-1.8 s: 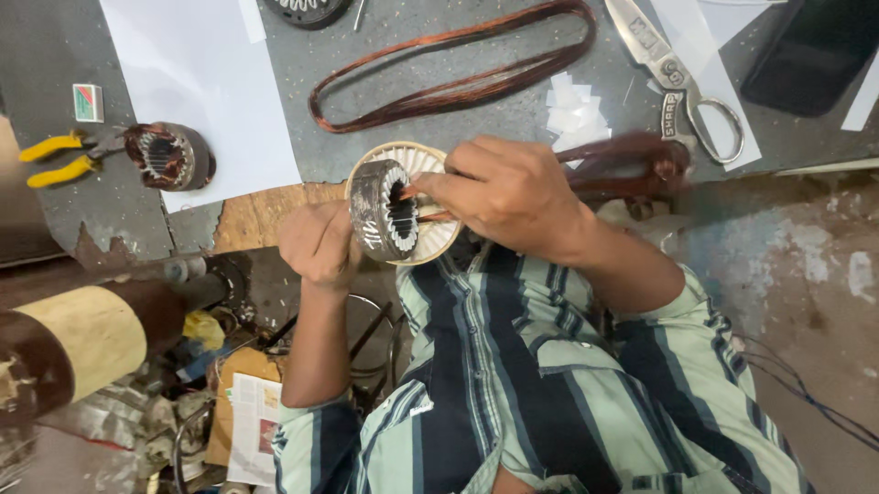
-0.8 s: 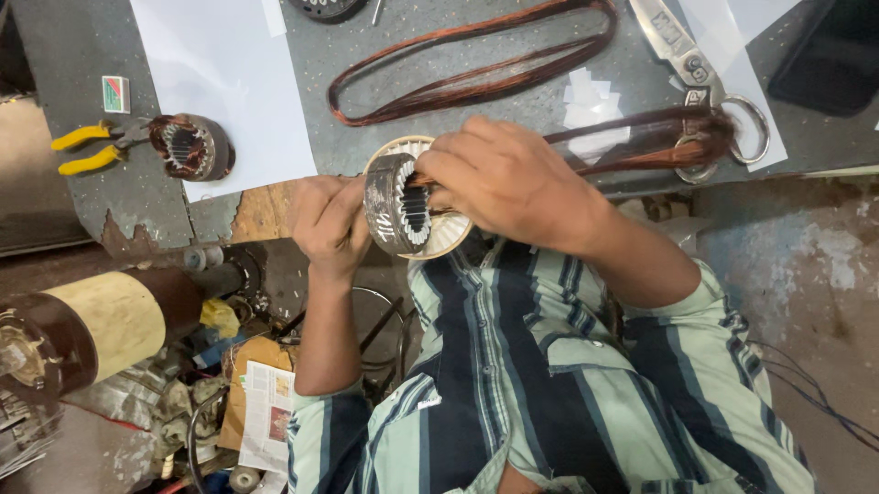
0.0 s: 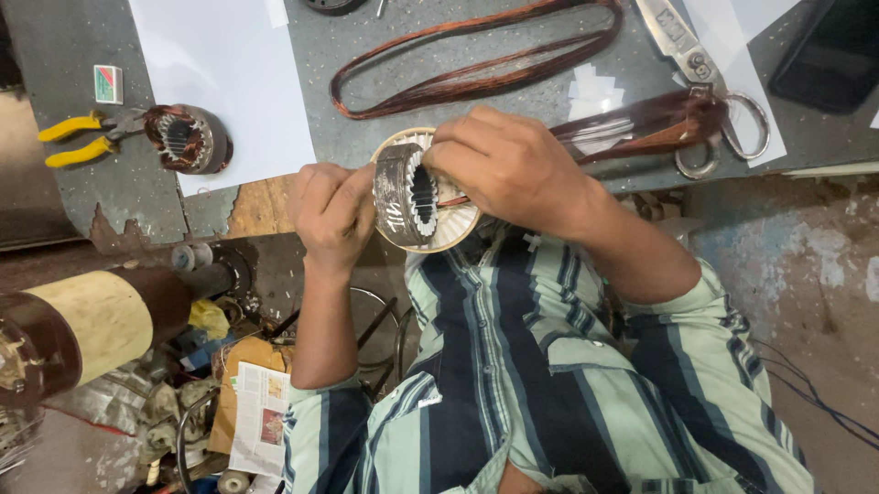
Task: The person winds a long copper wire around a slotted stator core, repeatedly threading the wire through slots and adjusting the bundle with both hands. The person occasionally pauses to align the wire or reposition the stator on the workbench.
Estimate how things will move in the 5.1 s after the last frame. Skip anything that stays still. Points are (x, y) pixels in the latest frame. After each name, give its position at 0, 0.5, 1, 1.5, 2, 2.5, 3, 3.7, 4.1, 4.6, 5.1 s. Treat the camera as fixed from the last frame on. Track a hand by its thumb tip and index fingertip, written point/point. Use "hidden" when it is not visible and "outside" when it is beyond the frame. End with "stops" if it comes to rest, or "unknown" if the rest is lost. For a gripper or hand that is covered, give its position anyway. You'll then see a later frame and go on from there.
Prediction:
slotted steel stator core with white lettering: (404, 195) (405, 198) (405, 200) (403, 195) (402, 196) (404, 196) (406, 196) (405, 194) (414, 197) (422, 193) (428, 190)
long copper wire coil: (611, 134) (597, 133) (624, 133) (609, 140) (604, 132) (605, 126) (608, 122) (609, 132) (565, 150) (563, 141) (557, 136)
left hand: (364, 179)/(369, 164) (372, 181)/(373, 167) (380, 184)/(372, 176) (372, 171)/(374, 168) (368, 177)/(371, 172) (365, 174)/(369, 171) (370, 172)/(375, 161) (377, 171)/(374, 162) (387, 174)/(383, 158) (394, 173)/(391, 160) (403, 169)/(399, 155)
right hand: (439, 173)/(431, 155) (437, 180)/(429, 161) (449, 184)/(436, 166) (452, 181)/(432, 163) (445, 185)/(433, 164) (448, 175)/(434, 159) (448, 179)/(433, 159) (438, 163)/(440, 148) (519, 239)/(522, 229) (559, 208)/(580, 171) (607, 156)/(612, 151)

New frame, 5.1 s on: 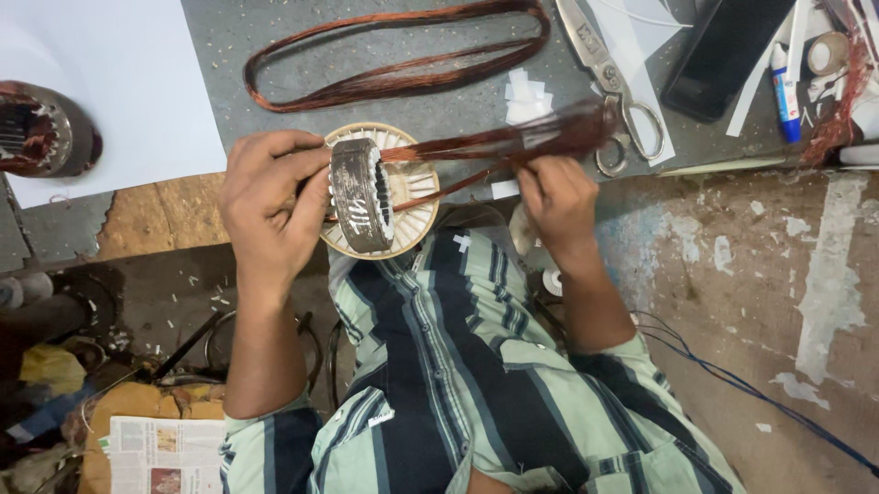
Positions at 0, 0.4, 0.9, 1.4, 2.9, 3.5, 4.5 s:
slotted steel stator core with white lettering: (360, 195) (359, 196) (359, 195) (356, 196) (351, 205) (347, 208) (324, 238)
long copper wire coil: (494, 145) (493, 142) (487, 144) (474, 149) (523, 169) (544, 167) (522, 201)
small white insulation paper piece: (504, 189) (504, 189) (510, 196) (516, 202) (379, 176) (370, 163) hidden
left hand: (330, 171)/(326, 154) (329, 170)/(324, 158) (327, 170)/(323, 158) (321, 176)/(321, 161) (318, 184)/(312, 167) (321, 182)/(315, 166) (316, 245)/(339, 225)
right hand: (522, 168)/(527, 163) (528, 177)/(526, 169) (504, 166)/(523, 169) (520, 203)/(520, 191) (395, 183)/(392, 176) (391, 184)/(375, 171) (432, 159)/(406, 155)

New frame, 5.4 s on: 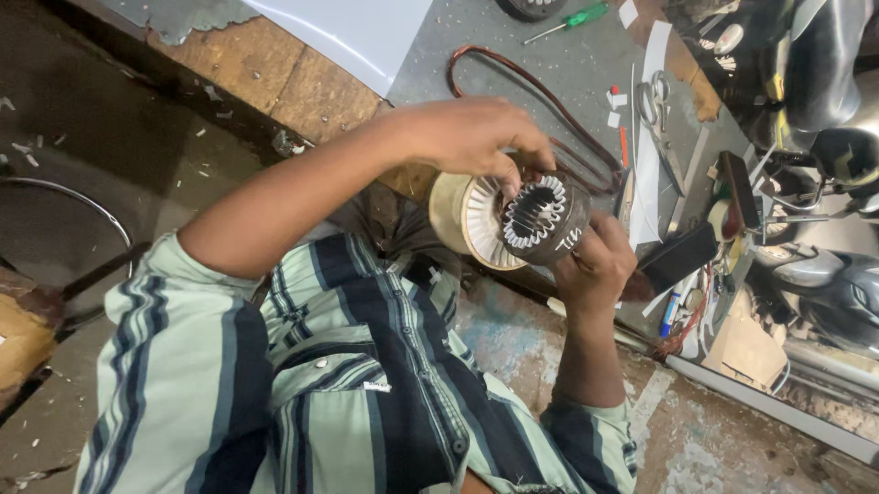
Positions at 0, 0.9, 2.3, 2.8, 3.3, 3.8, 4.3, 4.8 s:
slotted steel stator core with white lettering: (545, 218) (589, 225) (577, 219) stops
long copper wire coil: (636, 285) (552, 263) (578, 274) (606, 282) (530, 221) (549, 292) (612, 306) (607, 292)
left hand: (516, 194)/(546, 169) (551, 270)/(562, 161) (575, 241)/(600, 229) (645, 299)/(662, 293) (611, 311)/(626, 304) (569, 338)/(590, 333) (631, 320)/(661, 304) (622, 309)/(651, 298)
right hand: (546, 227)/(561, 206) (572, 239)/(579, 207) (624, 323)/(624, 313) (660, 377)/(643, 313) (571, 290)/(539, 260) (558, 332)/(587, 289) (565, 348)/(607, 291) (592, 346)/(604, 284)

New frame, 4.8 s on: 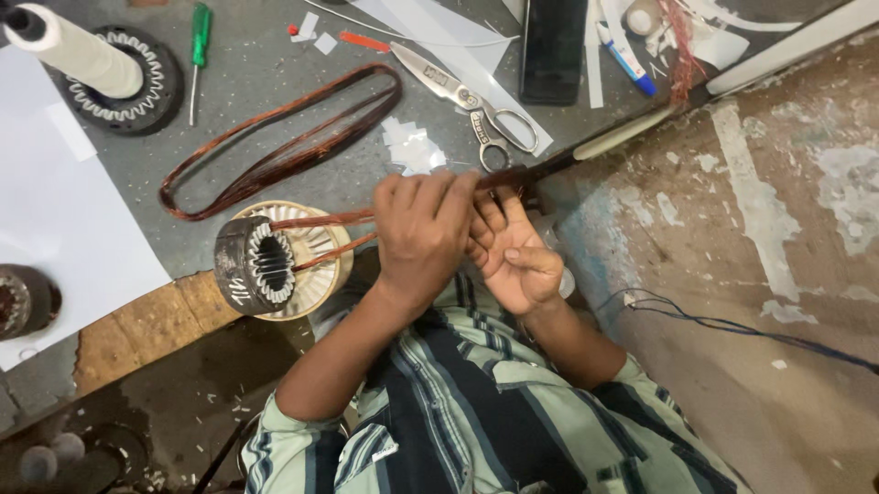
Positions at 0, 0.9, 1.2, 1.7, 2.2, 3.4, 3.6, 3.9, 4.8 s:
slotted steel stator core with white lettering: (254, 265) (254, 265) (254, 265) (290, 257) (304, 249) (305, 246) (305, 241) (295, 242) (284, 247)
long copper wire coil: (483, 185) (383, 249) (366, 243) (359, 200) (367, 215) (373, 220) (377, 218) (361, 225) (361, 225)
small white insulation paper piece: (433, 198) (433, 198) (433, 198) (433, 198) (433, 198) (433, 198) (433, 198) (426, 224) (406, 297)
left hand: (474, 205)/(476, 171) (332, 298)/(318, 289) (311, 296)/(295, 278) (267, 270)/(266, 247) (283, 266)/(284, 249) (281, 268)/(277, 253) (281, 265)/(276, 250) (263, 285)/(249, 263) (382, 311)/(379, 288)
right hand: (509, 251)/(494, 170) (378, 298)/(349, 286) (373, 295)/(355, 273) (351, 272)/(341, 260) (342, 272)/(332, 257) (345, 266)/(341, 248) (346, 269)/(335, 253) (394, 311)/(383, 300) (401, 308)/(391, 283)

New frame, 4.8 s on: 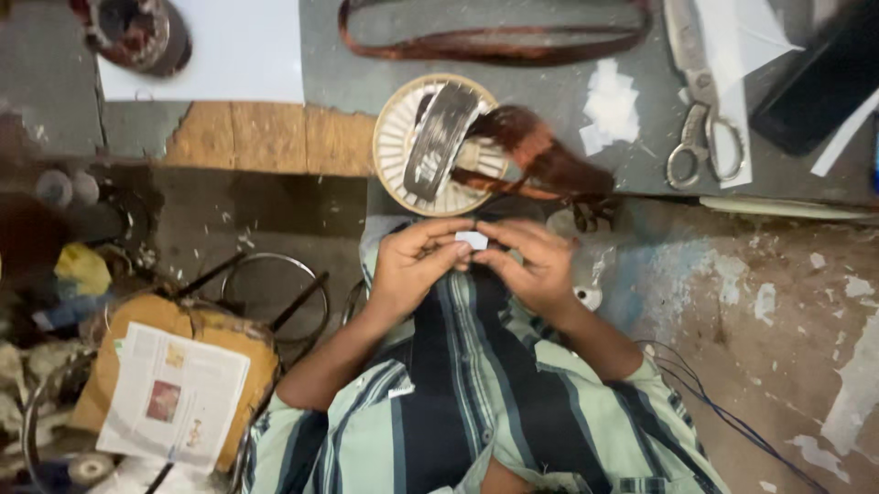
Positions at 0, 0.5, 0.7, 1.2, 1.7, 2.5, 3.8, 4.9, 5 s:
slotted steel stator core with white lettering: (439, 140) (439, 140) (439, 140) (441, 155) (441, 159) (431, 168) (451, 168) stops
long copper wire coil: (533, 154) (533, 154) (533, 154) (533, 154) (526, 179) (501, 166) (486, 175) (480, 210) (481, 209)
small white insulation paper piece: (471, 240) (470, 256) (469, 197) (450, 190) hidden hidden hidden hidden hidden
left hand: (462, 250)/(468, 225) (442, 255)/(442, 247) (374, 179)/(372, 160) (404, 169)/(406, 153) (406, 171)/(411, 146) (397, 171)/(414, 143) (408, 169)/(419, 152) (418, 152)/(421, 135) (421, 150)/(423, 132)
right hand: (482, 257)/(487, 229) (476, 254)/(482, 242) (488, 212)/(497, 201) (467, 204)/(470, 186) (463, 259)/(455, 219) (531, 177)/(500, 140) (491, 199)/(471, 176) (486, 169)/(492, 154) (486, 169)/(492, 151)

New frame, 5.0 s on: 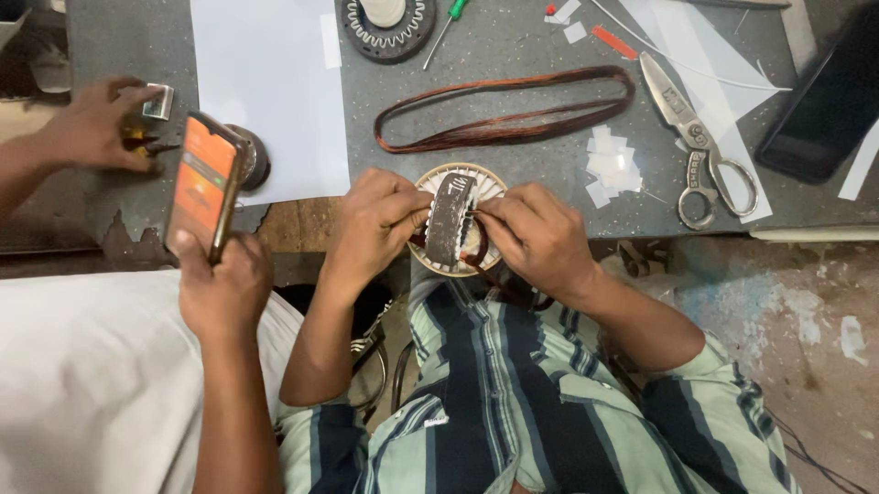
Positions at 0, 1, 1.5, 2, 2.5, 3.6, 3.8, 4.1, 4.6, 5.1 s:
long copper wire coil: (481, 252) (486, 286) (509, 251) (509, 251) (509, 251) (509, 251) (509, 251) (486, 260) (492, 265) (505, 252)
small white insulation paper piece: (599, 193) (599, 193) (599, 193) (512, 285) (511, 275) (629, 266) (640, 197) (493, 207) (488, 206) hidden
left hand: (429, 210)/(429, 195) (430, 213)/(432, 195) (351, 244)/(352, 231) (504, 301)/(507, 281) (497, 288)/(504, 275) (410, 316)/(410, 307) (373, 237)/(367, 224) (427, 208)/(427, 188) (430, 203)/(434, 187) (406, 208)/(417, 192)
right hand: (483, 219)/(484, 204) (495, 233)/(494, 217) (580, 249)/(599, 211) (517, 295)/(516, 285) (508, 285)/(506, 264) (632, 268)/(634, 264) (633, 213)/(633, 207) (503, 221)/(503, 215) (493, 221)/(487, 207) (511, 217)/(504, 206)

